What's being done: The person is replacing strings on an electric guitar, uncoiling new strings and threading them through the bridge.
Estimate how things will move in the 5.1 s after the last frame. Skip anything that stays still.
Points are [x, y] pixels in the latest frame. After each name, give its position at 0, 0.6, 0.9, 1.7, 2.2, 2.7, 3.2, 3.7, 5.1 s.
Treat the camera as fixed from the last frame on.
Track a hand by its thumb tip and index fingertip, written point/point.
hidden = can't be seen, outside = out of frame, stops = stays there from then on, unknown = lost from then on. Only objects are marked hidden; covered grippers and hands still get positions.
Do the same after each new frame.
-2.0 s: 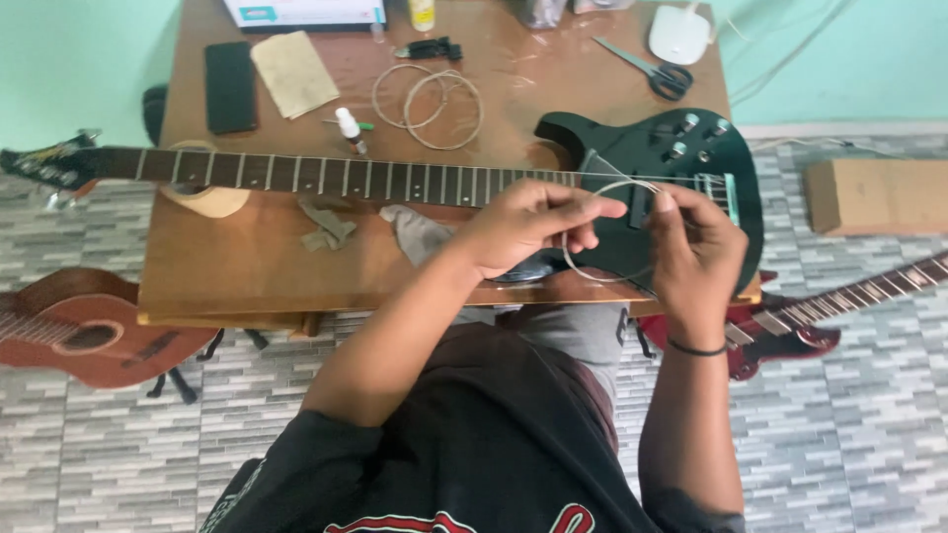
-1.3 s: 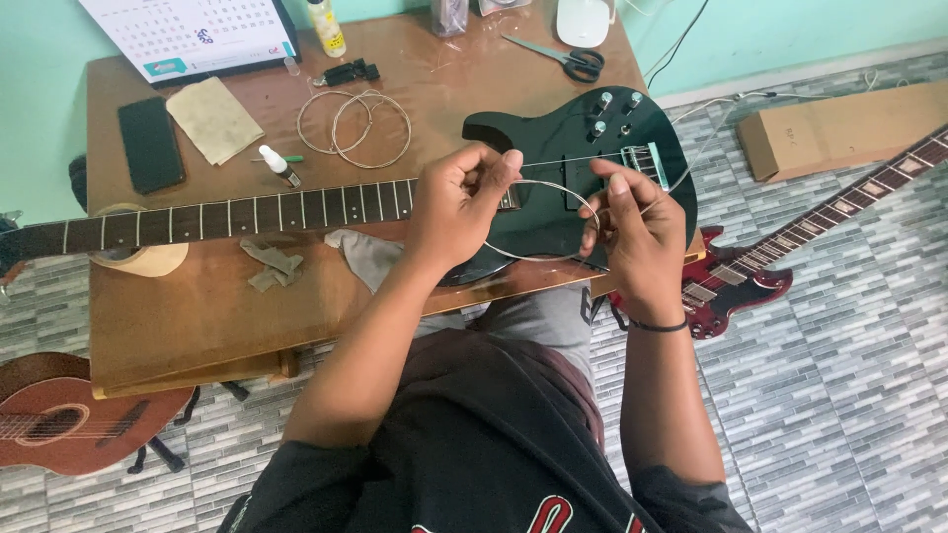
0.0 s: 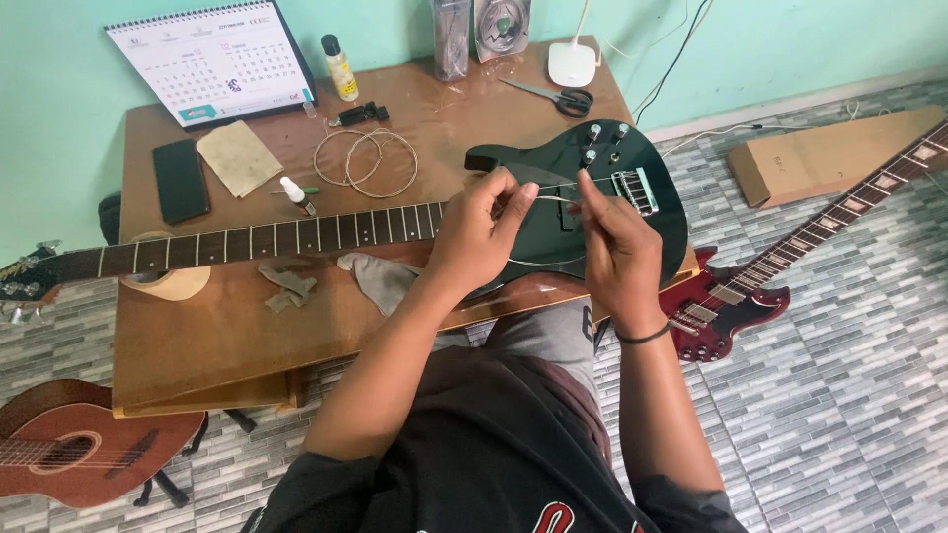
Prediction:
silver guitar string: [545, 230] [542, 243] [555, 245] [550, 234] [582, 251] [589, 237] [592, 282] [587, 296] [572, 288]
left hand: [532, 184]/[518, 213] [533, 198]/[522, 231] [534, 204]/[523, 237] [517, 180]/[513, 216] [540, 227]/[543, 222] [568, 245]/[561, 248] [584, 293]/[564, 300] [571, 293]/[568, 308] [572, 292]/[557, 299]
right hand: [591, 214]/[584, 171] [558, 233]/[571, 227] [616, 207]/[595, 182] [628, 199]/[612, 180] [688, 184]/[655, 183] [720, 202]/[688, 195] [607, 225]/[606, 212] [683, 188]/[674, 184] [611, 195]/[614, 181]

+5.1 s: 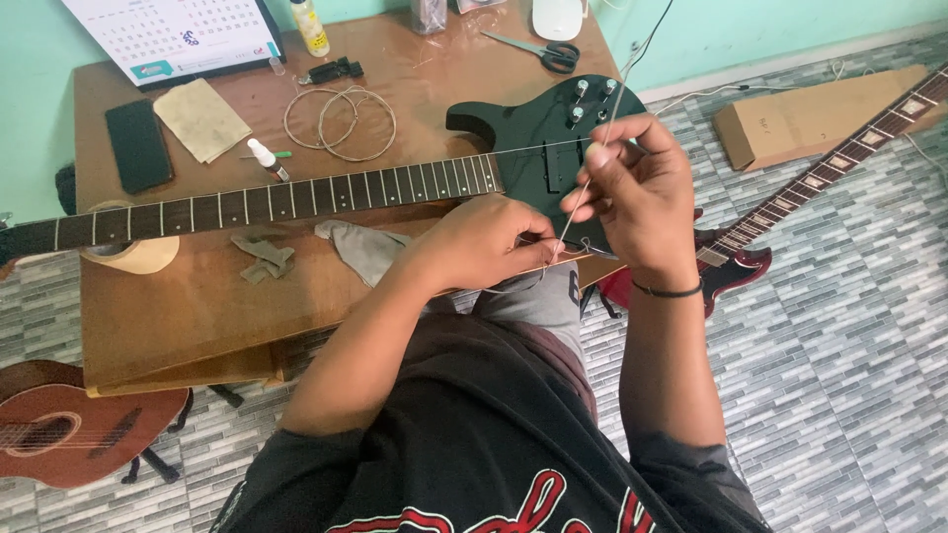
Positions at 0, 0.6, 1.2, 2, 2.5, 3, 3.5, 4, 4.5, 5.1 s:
silver guitar string: [560, 249] [507, 246] [509, 267] [528, 162] [502, 96] [553, 226] [515, 235] [508, 242] [514, 215] [553, 238]
left hand: [560, 252]/[545, 261] [530, 173]/[526, 202] [553, 187]/[542, 234] [522, 143]/[488, 185] [424, 97]/[429, 144] [542, 224]/[521, 256] [527, 181]/[524, 210] [535, 178]/[525, 208] [507, 160]/[499, 195] [560, 172]/[551, 203]
right hand: [601, 149]/[604, 135] [579, 202]/[569, 193] [527, 238]/[548, 211] [518, 209]/[529, 174] [715, 202]/[710, 218] [760, 106]/[749, 108] [553, 188]/[534, 188] [536, 201]/[549, 229] [847, 114]/[911, 123] [534, 248]/[543, 253]

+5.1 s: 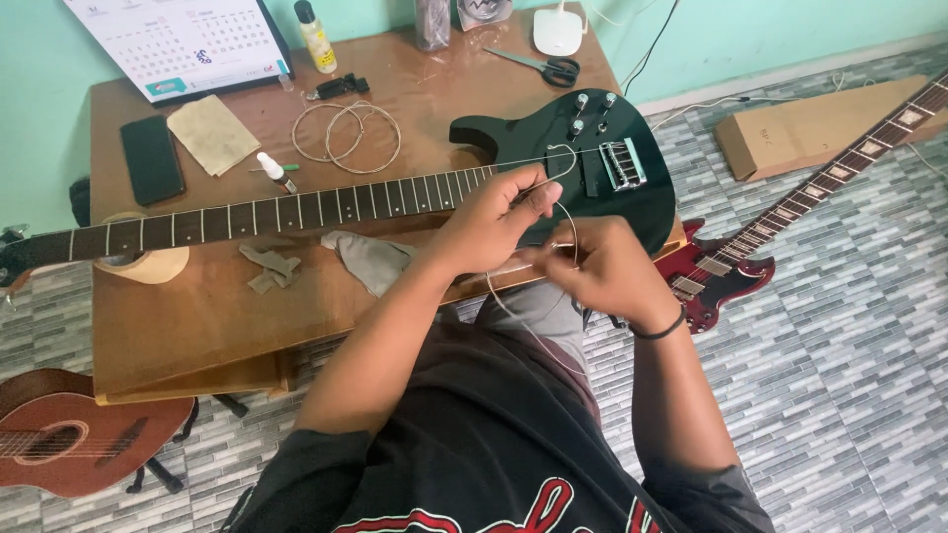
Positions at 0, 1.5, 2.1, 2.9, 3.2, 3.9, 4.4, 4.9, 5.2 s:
silver guitar string: [551, 249] [544, 244] [516, 208] [528, 185] [543, 195] [515, 191] [566, 270] [547, 281] [531, 282]
left hand: [556, 185]/[549, 215] [540, 183]/[539, 216] [493, 167]/[492, 202] [515, 164]/[516, 196] [506, 161]/[511, 191] [453, 135]/[471, 159] [558, 213]/[558, 237] [590, 273]/[565, 252] [583, 264]/[552, 233]
right hand: [533, 259]/[542, 263] [540, 235]/[552, 238] [874, 156]/[825, 99] [591, 180]/[558, 173] [759, 171]/[721, 103] [627, 238]/[632, 221] [646, 183]/[636, 153] [574, 229]/[580, 226] [562, 224]/[576, 215]

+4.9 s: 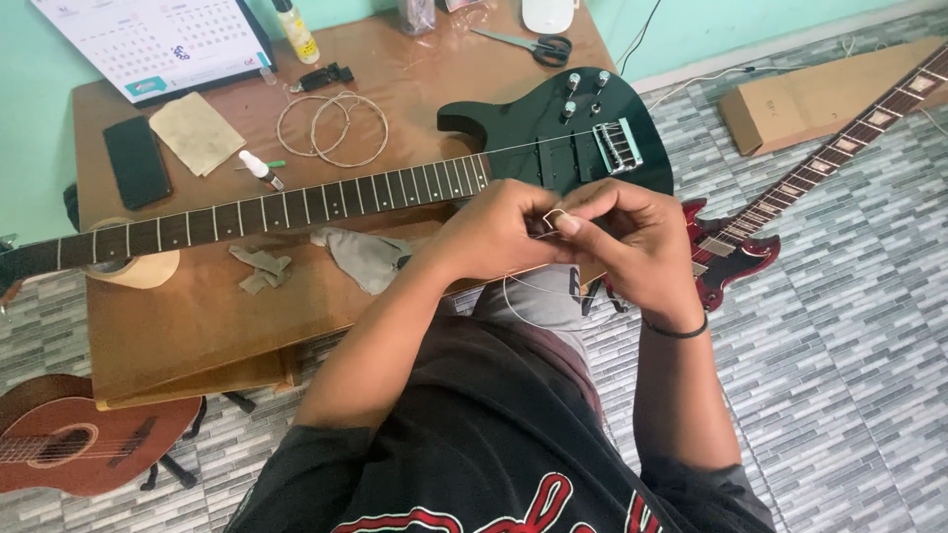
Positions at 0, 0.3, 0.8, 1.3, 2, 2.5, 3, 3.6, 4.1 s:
silver guitar string: [536, 274] [520, 276] [522, 273] [527, 278] [546, 278] [550, 282] [550, 279] [613, 246] [617, 229]
left hand: [581, 264]/[555, 243] [572, 256]/[540, 224] [557, 250]/[538, 197] [533, 236]/[537, 215] [546, 230]/[549, 233] [551, 234]/[552, 237] [559, 232]/[563, 230] [623, 200]/[631, 186] [630, 210]/[630, 208]
right hand: [562, 219]/[569, 216] [550, 214]/[564, 204] [542, 216]/[558, 223] [541, 229]/[559, 238] [560, 229]/[576, 213] [564, 227]/[577, 215] [574, 227]/[578, 216] [634, 198]/[625, 204] [643, 198]/[646, 184]

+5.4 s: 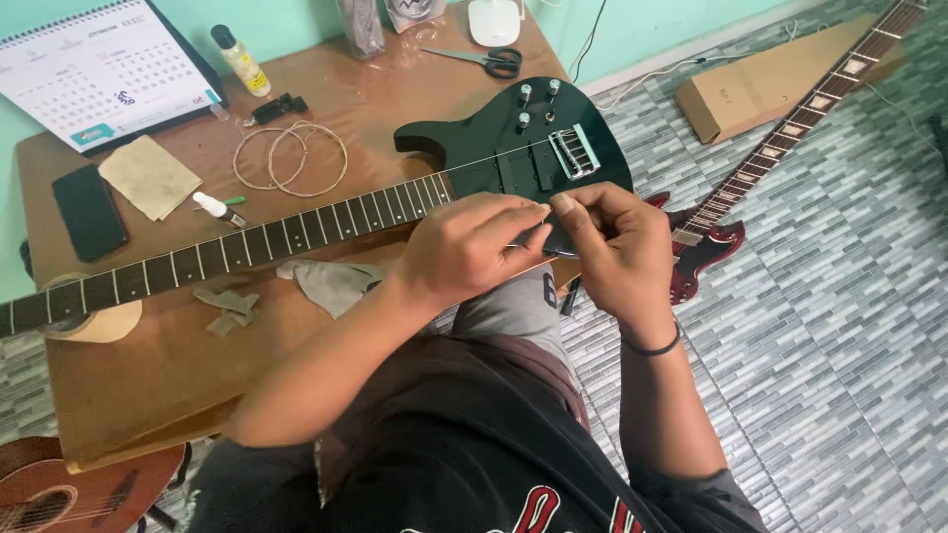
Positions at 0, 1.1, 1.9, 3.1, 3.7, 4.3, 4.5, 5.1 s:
silver guitar string: [555, 237] [553, 243] [544, 230] [596, 228] [611, 191] [595, 189] stops
left hand: [549, 223]/[541, 218] [547, 230]/[554, 235] [548, 203]/[538, 195] [597, 199]/[590, 208] [609, 212]/[612, 199] [590, 209]/[596, 191] stops
right hand: [566, 200]/[556, 203] [568, 211]/[564, 227] [562, 189]/[556, 183] [594, 216]/[603, 199] [624, 132]/[639, 139] [594, 134]/[609, 136] [588, 131]/[603, 132] [594, 138]/[589, 134]

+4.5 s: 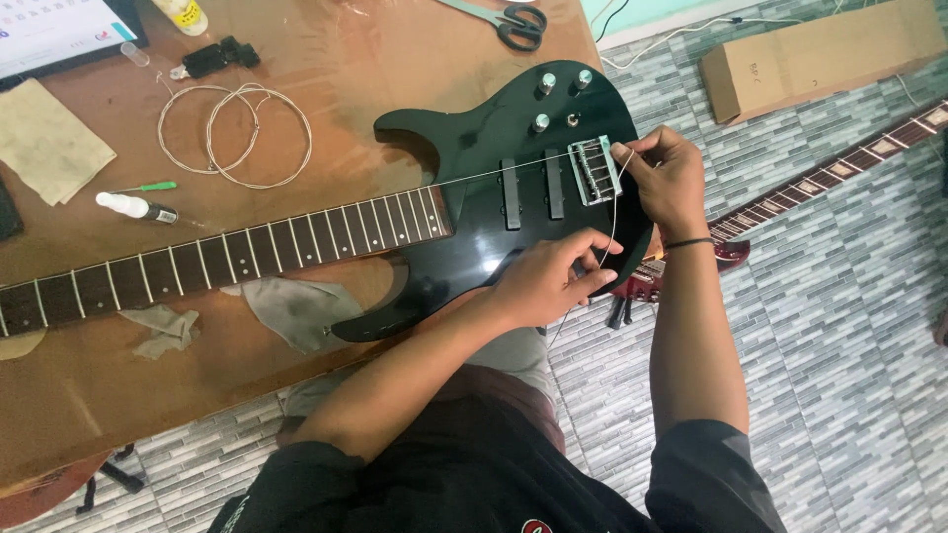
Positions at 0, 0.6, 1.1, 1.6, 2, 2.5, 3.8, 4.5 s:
silver guitar string: [612, 234] [612, 231] [616, 231] [621, 231] [639, 237] [644, 193] [623, 170] [624, 163]
left hand: [606, 276]/[617, 249] [609, 273]/[619, 247] [608, 275]/[619, 251] [609, 283]/[619, 250] [620, 292]/[634, 250] [596, 251]/[604, 221] [597, 167]/[591, 177] [606, 160]/[604, 165]
right hand: [612, 146]/[629, 150] [622, 170]/[614, 156] [617, 166]/[618, 151] [633, 158]/[621, 141] [625, 152]/[619, 136] [622, 160]/[629, 144] [615, 176]/[619, 162] [627, 171]/[629, 156]

